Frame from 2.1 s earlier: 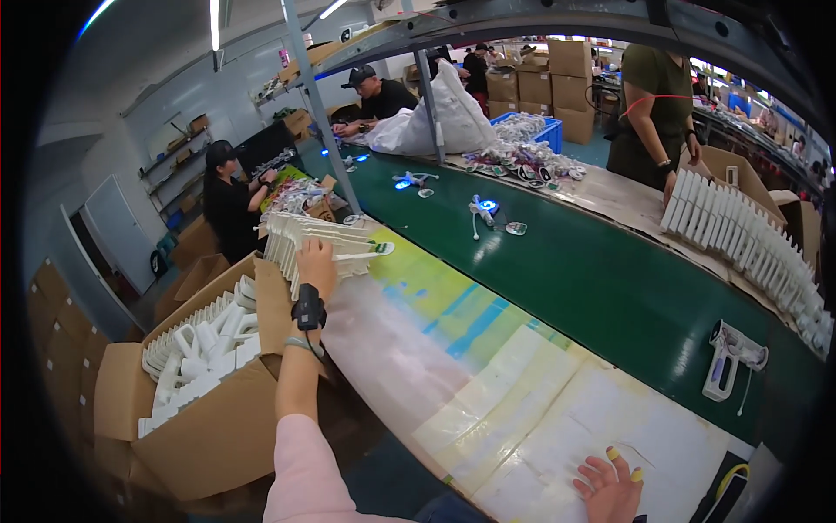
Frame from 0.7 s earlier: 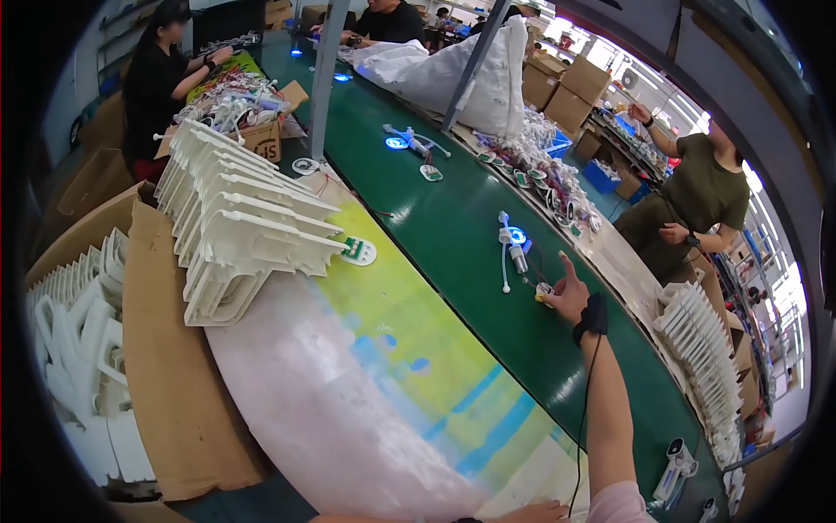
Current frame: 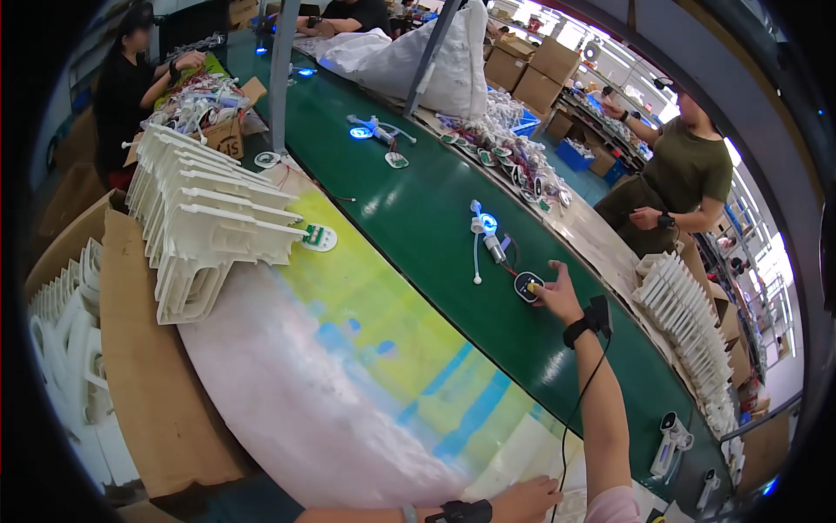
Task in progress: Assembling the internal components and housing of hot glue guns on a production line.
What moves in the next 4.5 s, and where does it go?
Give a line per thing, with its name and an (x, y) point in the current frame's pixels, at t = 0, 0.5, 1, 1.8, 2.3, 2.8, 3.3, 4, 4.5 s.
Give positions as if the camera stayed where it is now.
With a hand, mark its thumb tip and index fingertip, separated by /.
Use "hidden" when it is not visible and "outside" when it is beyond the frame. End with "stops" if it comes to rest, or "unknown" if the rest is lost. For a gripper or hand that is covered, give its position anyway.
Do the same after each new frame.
wired motor, battery and LED assembly: (494, 245) (524, 282) (681, 473) outside outside outside outside stops
left hand: (541, 517)/(549, 508) (537, 519)/(543, 511) outside/(542, 522) (673, 484)/(674, 475) (665, 494)/(661, 488) (632, 486)/(630, 483) outside outside outside
right hand: (531, 287)/(547, 265) (575, 297)/(593, 263) (698, 396)/(686, 401) (696, 484)/(681, 487) (691, 485)/(675, 493) (688, 479)/(678, 486) outside outside outside

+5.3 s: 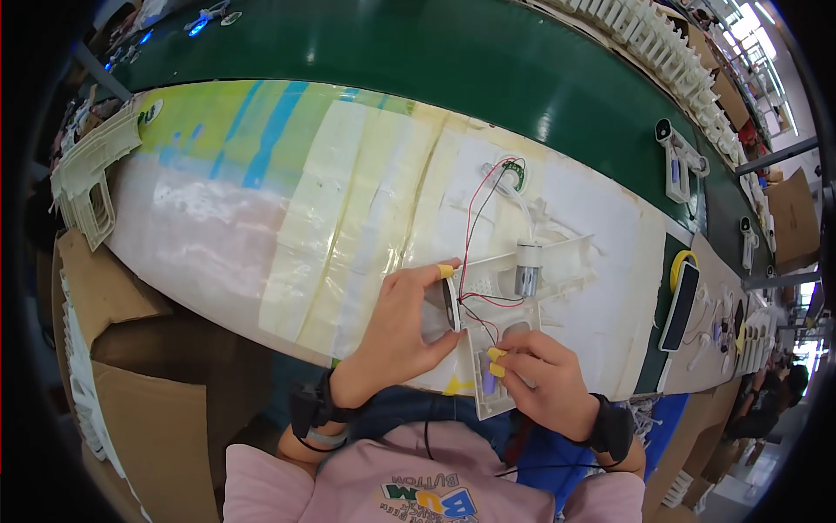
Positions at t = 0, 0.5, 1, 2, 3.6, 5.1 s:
white gun housing half: (507, 297) (508, 301) (504, 304) (492, 322) (494, 326) (485, 312)
wired motor, battery and LED assembly: (525, 277) (528, 282) (525, 284) (500, 307) (498, 303) (497, 299)
left hand: (454, 331)/(449, 269) (455, 330)/(451, 271) (454, 330)/(450, 273) (431, 335)/(429, 278) (440, 340)/(442, 282) (478, 239)/(464, 238)
right hand: (502, 370)/(500, 359) (500, 402)/(494, 369) (503, 403)/(498, 381) (525, 331)/(527, 301) (544, 322)/(534, 290) (456, 204)/(452, 189)

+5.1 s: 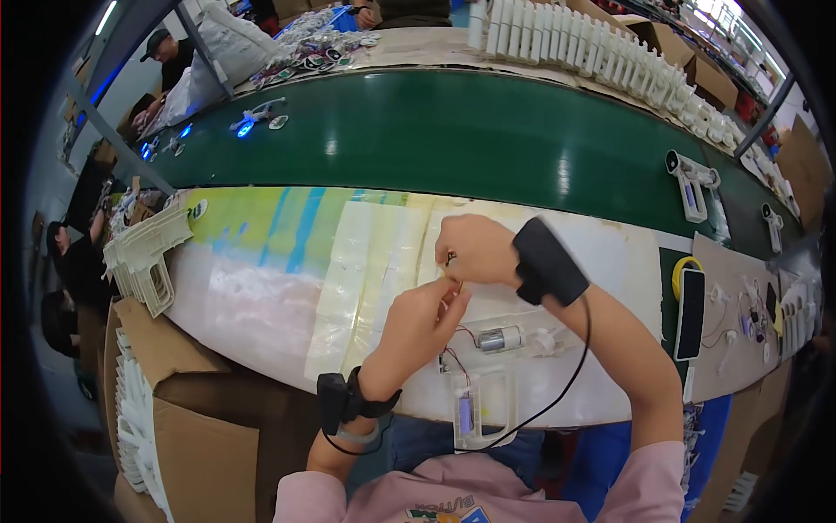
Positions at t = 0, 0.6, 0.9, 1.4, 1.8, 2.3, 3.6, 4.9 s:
wired motor, battery and LED assembly: (494, 340) (490, 340) (499, 338) (515, 335) (498, 338) (510, 338) (572, 344) (485, 361)
left hand: (464, 293)/(456, 294) (456, 315)/(455, 307) (470, 367)/(472, 355) (554, 386)/(543, 383) (550, 403)/(556, 391) (503, 365)/(496, 356) (571, 349)/(566, 339) (564, 361)/(562, 350)
right hand: (450, 269)/(447, 257) (480, 255)/(471, 244) (556, 311)/(564, 277) (601, 373)/(600, 360) (569, 392)/(576, 372) (541, 428)/(550, 413) (596, 368)/(607, 363) (602, 371)/(615, 367)

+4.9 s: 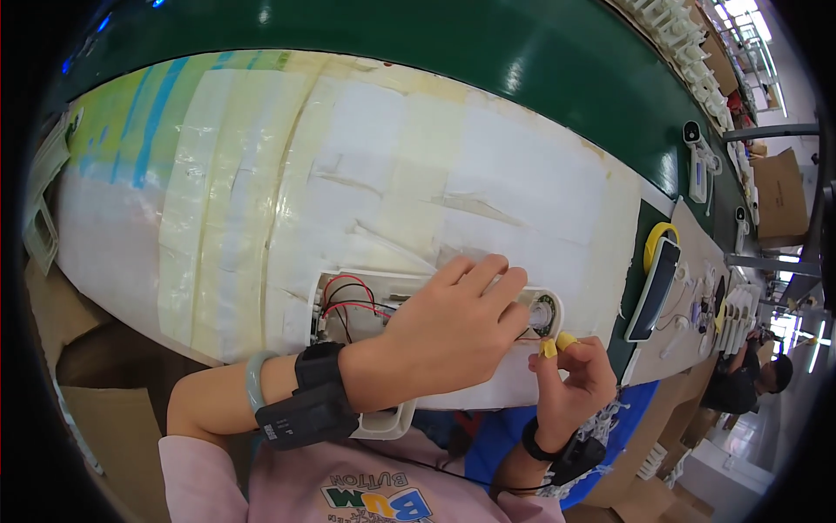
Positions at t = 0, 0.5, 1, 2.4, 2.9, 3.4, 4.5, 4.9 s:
white gun housing half: (396, 301) (390, 302) (391, 303) (410, 330) (412, 326) (409, 325) (417, 330) (408, 335)
wired motor, battery and LED assembly: (385, 312) (383, 314) (380, 313) (474, 321) (471, 308) (466, 305) (446, 306) (410, 309)
left hand: (498, 335)/(499, 320) (493, 338)/(502, 318) (494, 329)/(512, 305) (439, 354)/(422, 342) (434, 330)/(433, 322) (429, 331)/(429, 321) (399, 327)/(420, 294) (385, 347)/(375, 347)
right hand: (545, 348)/(563, 351) (544, 356)/(564, 361) (555, 330)/(563, 333) (497, 390)/(511, 350) (484, 360)/(485, 342) (508, 356)/(513, 341) (429, 404)/(457, 416) (421, 396)/(455, 407)

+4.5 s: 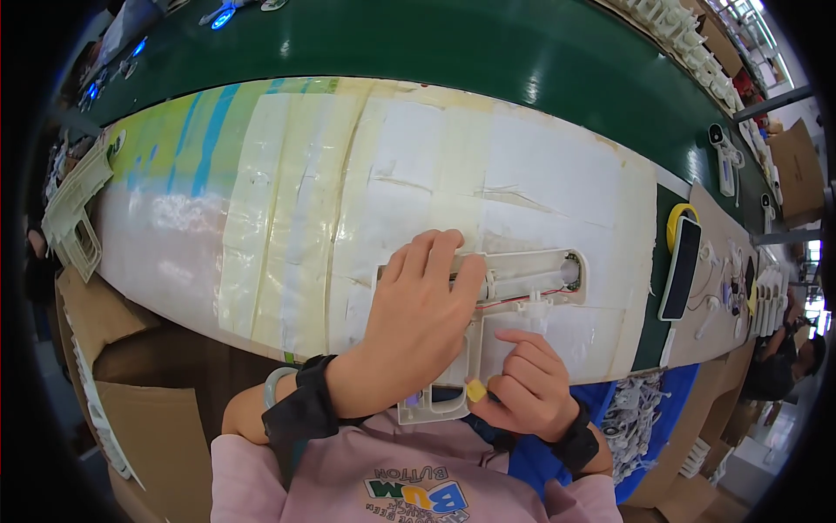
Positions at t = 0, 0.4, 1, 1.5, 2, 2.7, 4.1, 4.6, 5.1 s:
white gun housing half: (468, 307) (453, 309) (437, 305) (424, 303) (425, 317) (454, 309) (526, 291) (558, 292) (454, 293)
wired motor, battery and LED assembly: (491, 284) (456, 288) (448, 280) (438, 274) (438, 284) (459, 277) (546, 274) (569, 275) (466, 270)
left hand: (451, 307)/(469, 273) (439, 325)/(431, 322) (432, 307)/(429, 290) (417, 282)/(415, 259) (405, 252)/(400, 229) (413, 270)/(420, 257) (462, 294)/(486, 267) (464, 291)/(487, 257) (629, 514)/(659, 485)
right hand: (480, 377)/(506, 387) (472, 371)/(504, 378) (461, 365)/(490, 358) (454, 368)/(486, 354) (456, 366)/(481, 351) (452, 365)/(478, 353) (449, 361)/(472, 347) (444, 371)/(466, 355) (461, 387)/(482, 385)

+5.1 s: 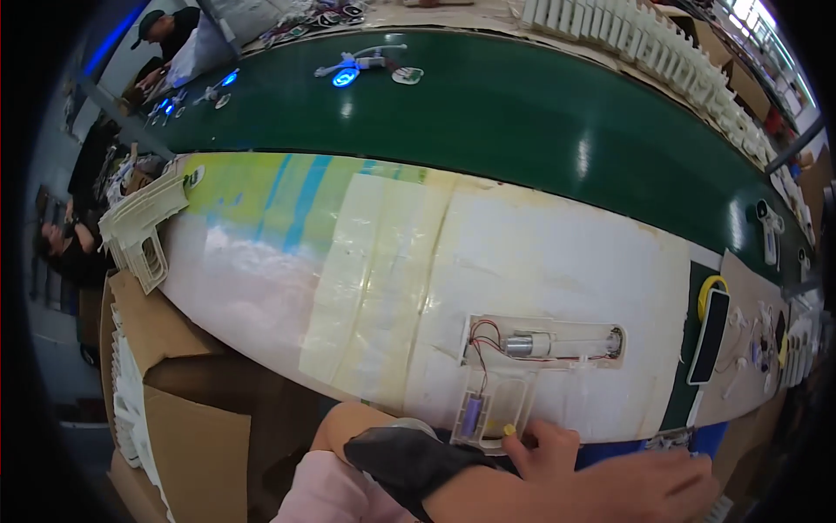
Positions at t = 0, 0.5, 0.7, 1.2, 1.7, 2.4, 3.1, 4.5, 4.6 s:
white gun housing half: (515, 362) (601, 220) (616, 149) (639, 113) stops
wired motor, battery and LED assembly: (525, 345) (613, 183) (621, 112) (647, 82) stops
white gun housing half: hidden hidden hidden hidden hidden hidden (153, 227) (482, 306) (487, 305)
left hand: (629, 522)/(650, 494) (547, 373)/(547, 344) (525, 332)/(521, 309) (528, 332)/(527, 285) (515, 325)/(529, 285) (497, 294)/(503, 292) (152, 244)/(136, 225) (475, 207)/(479, 203) (458, 149)/(457, 146)
right hand: (507, 440)/(525, 440) (586, 311)/(605, 321) (605, 222)/(620, 238) (590, 206)/(609, 178) (480, 372)/(486, 310) (492, 349)/(491, 303) (505, 329)/(509, 280) (517, 331)/(536, 284) (506, 334)/(520, 288)

